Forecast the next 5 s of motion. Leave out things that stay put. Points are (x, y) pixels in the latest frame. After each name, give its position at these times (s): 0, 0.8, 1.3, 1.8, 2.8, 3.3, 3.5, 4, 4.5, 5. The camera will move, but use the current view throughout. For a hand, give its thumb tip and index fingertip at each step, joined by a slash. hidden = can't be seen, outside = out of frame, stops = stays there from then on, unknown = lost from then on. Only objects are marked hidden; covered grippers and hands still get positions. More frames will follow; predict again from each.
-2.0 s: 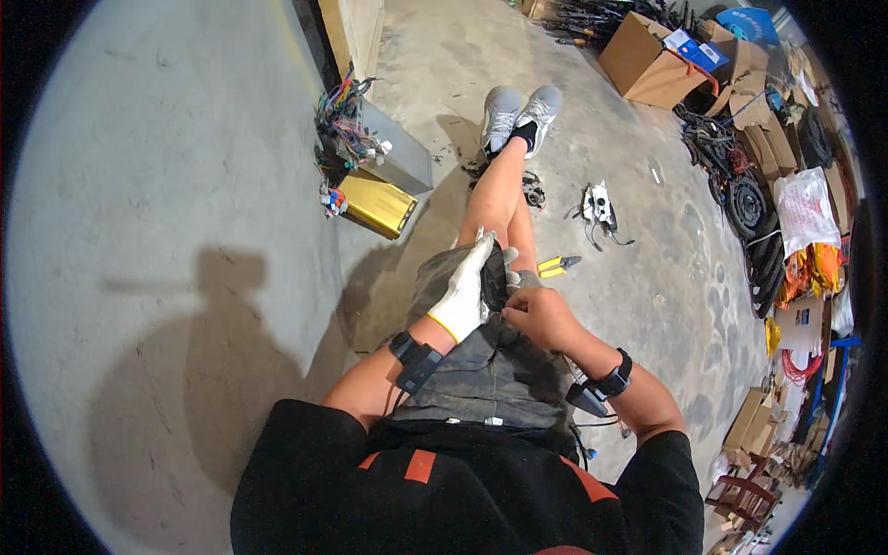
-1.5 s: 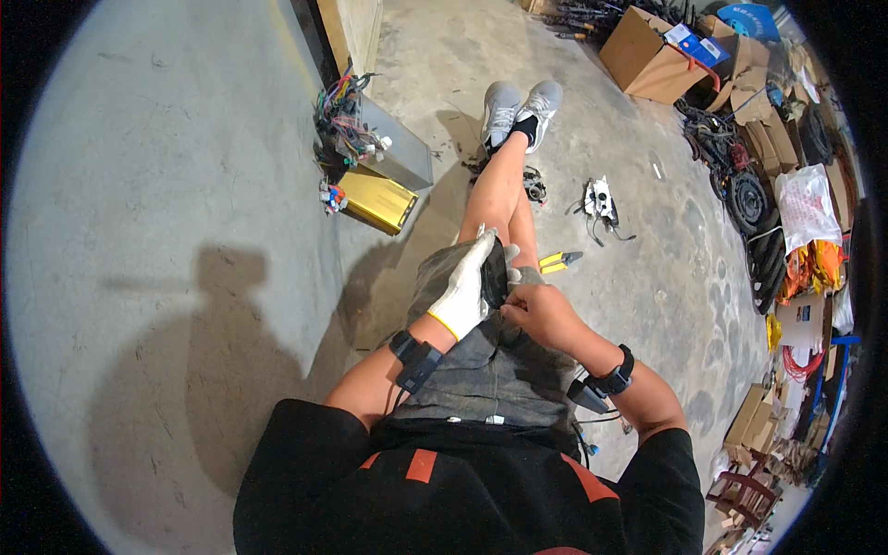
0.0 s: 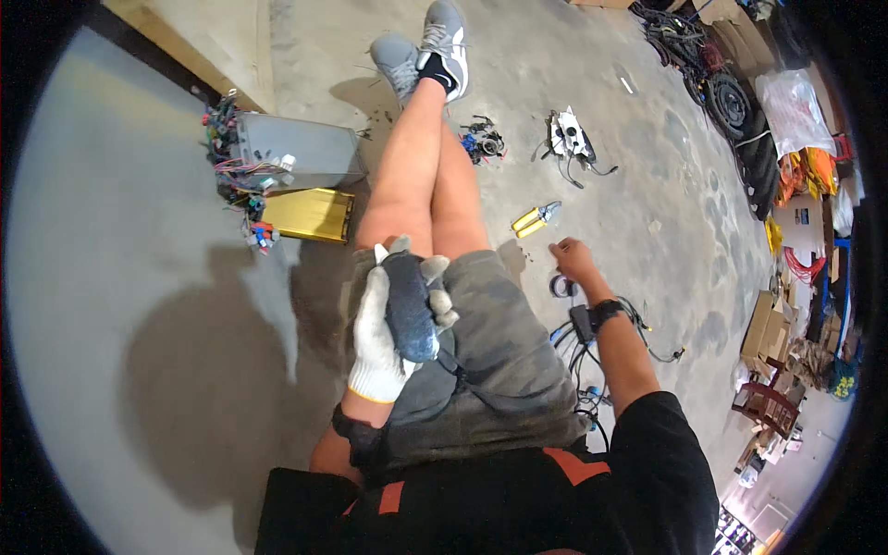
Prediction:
black plastic lamp housing: (408, 305) (464, 303) (466, 303) (465, 304) (469, 304) (465, 303) (466, 308) (465, 306) (469, 303) (465, 297)
black and red screwdriver: hidden (564, 338) (571, 316) (580, 290) (526, 344) (536, 361) (527, 388) (532, 365) (543, 323) (539, 359)
left hand: (370, 269)/(402, 241) (451, 265)/(478, 264) (456, 261)/(480, 263) (454, 262)/(476, 264) (461, 259)/(484, 267) (459, 260)/(486, 266) (460, 264)/(487, 271) (461, 262)/(484, 267) (468, 263)/(490, 267) (458, 256)/(483, 259)
right hand: (551, 245)/(558, 252) (653, 278)/(625, 284) (661, 253)/(636, 260) (673, 228)/(646, 239) (528, 301)/(536, 277) (561, 359)/(556, 333) (555, 391)/(528, 376) (545, 374)/(578, 347) (562, 306)/(593, 275) (543, 371)/(553, 312)

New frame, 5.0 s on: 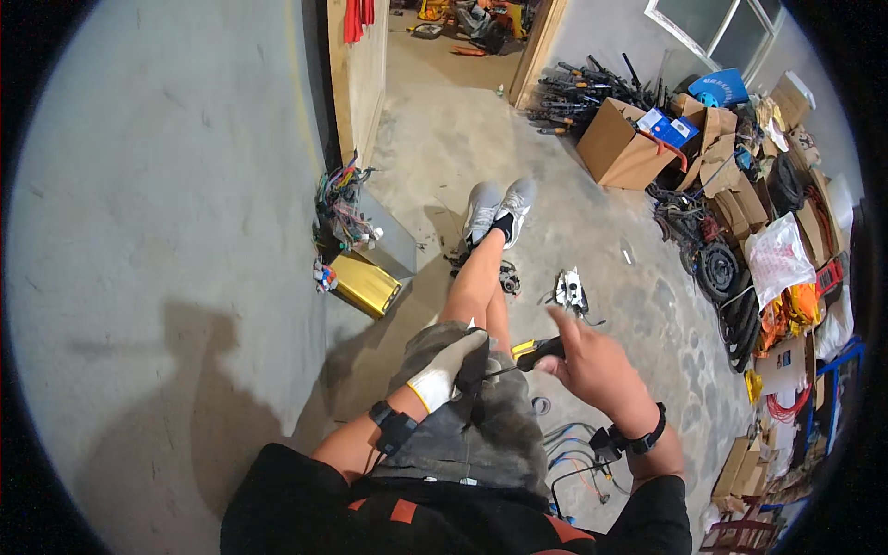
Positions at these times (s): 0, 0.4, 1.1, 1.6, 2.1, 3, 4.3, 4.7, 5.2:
black and red screwdriver: (531, 359) (519, 376) (530, 364) (517, 378) (525, 374) (534, 364) (534, 361) (532, 362) (529, 372)
right hand: (533, 367)/(543, 330) (533, 395)/(520, 369) (535, 369)/(552, 342) (538, 398)/(526, 372) (539, 390)/(538, 364) (557, 366)/(567, 344) (553, 367)/(556, 336) (544, 364)/(555, 338) (542, 383)/(540, 357)

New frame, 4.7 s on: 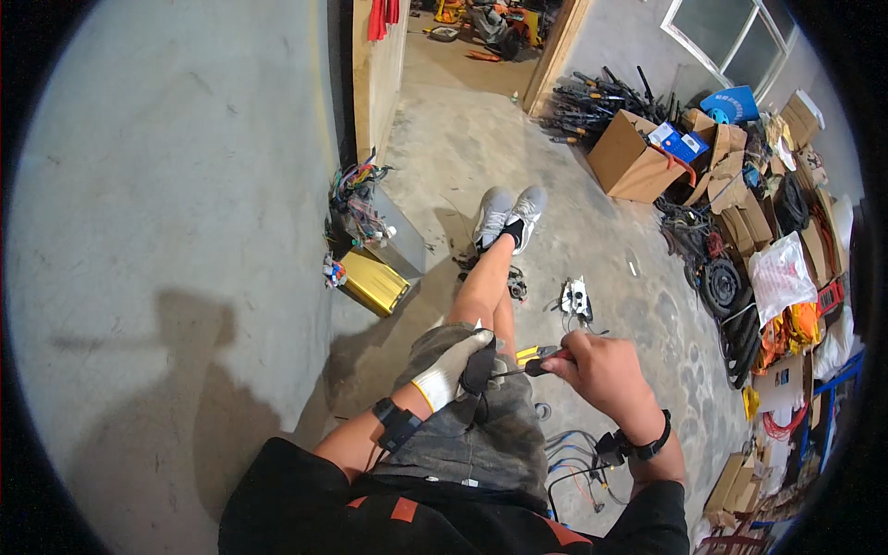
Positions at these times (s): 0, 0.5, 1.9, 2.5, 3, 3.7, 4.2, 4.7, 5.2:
black and red screwdriver: (540, 365) (537, 374) (539, 366) (539, 377) (541, 368) (536, 367) (551, 366) (577, 354) (564, 350)
right hand: (552, 368)/(563, 342) (549, 386)/(549, 360) (551, 379)/(555, 350) (542, 400)/(548, 356) (551, 383)/(552, 347) (542, 382)/(550, 349) (568, 365)/(581, 328) (603, 340)/(616, 317) (592, 331)/(593, 328)

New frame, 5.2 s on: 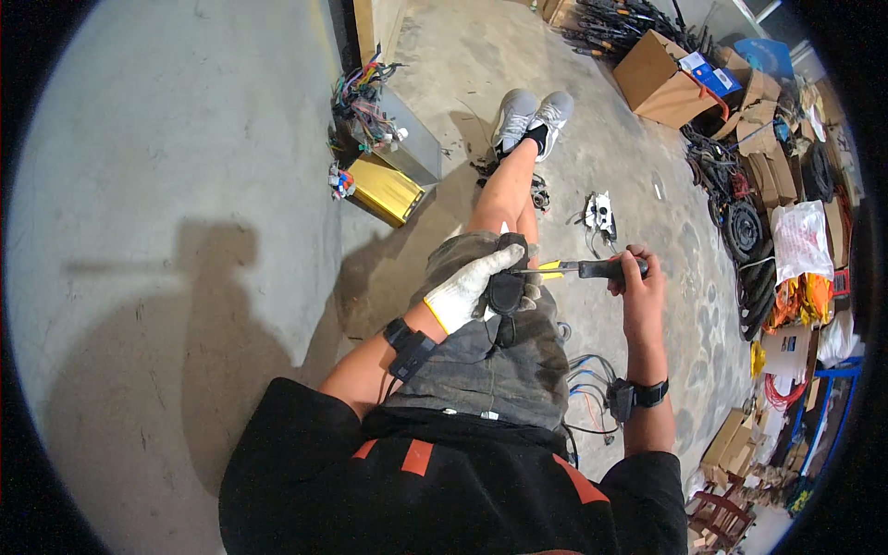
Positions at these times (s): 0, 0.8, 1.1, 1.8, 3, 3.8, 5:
black plastic lamp housing: (506, 277) (509, 271) (510, 277) (504, 277) (458, 258) (443, 235) (480, 277)
black and red screwdriver: (595, 269) (647, 281) (612, 306) hidden hidden hidden (606, 269)
left hand: (514, 246)/(534, 249) (522, 268)/(535, 255) (522, 272)/(531, 261) (509, 246)/(515, 250) (452, 228)/(483, 232) (421, 213)/(459, 210) (463, 229)/(510, 260)
right hand: (627, 252)/(627, 249) (683, 256)/(681, 255) (625, 269)/(631, 263) (514, 275)/(519, 267) (562, 293)/(566, 294) (540, 311)/(540, 313) (612, 245)/(619, 234)

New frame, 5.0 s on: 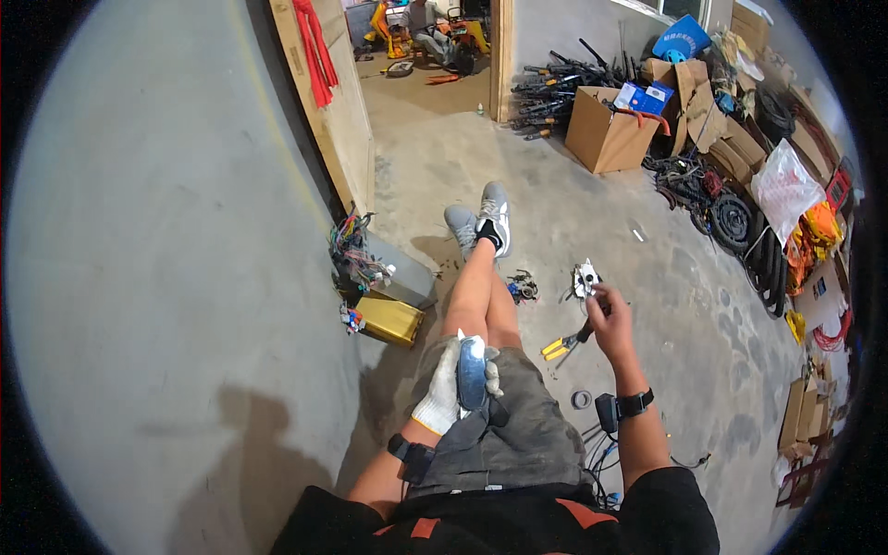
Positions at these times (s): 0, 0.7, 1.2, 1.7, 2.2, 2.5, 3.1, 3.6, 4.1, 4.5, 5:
black plastic lamp housing: (472, 372) (490, 365) (501, 370) stops
black and red screwdriver: (587, 330) (533, 351) (563, 332) (559, 331) (555, 332) (552, 331) (540, 337) (538, 335) (547, 337) stops
left hand: (448, 338)/(494, 352) (471, 329)/(515, 344) (477, 333)/(516, 342) (477, 332)/(511, 342) (472, 331)/(506, 336) (478, 331)/(514, 342) (478, 333)/(511, 352) stops
right hand: (584, 308)/(589, 296) (553, 334)/(563, 329) (597, 308)/(597, 308) (590, 309)/(592, 309) (585, 309)/(588, 308) (578, 307)/(582, 309) (543, 328)/(561, 314) (547, 334)/(556, 313) (557, 330)/(575, 314) (570, 339)/(576, 321) (556, 346)/(561, 315)

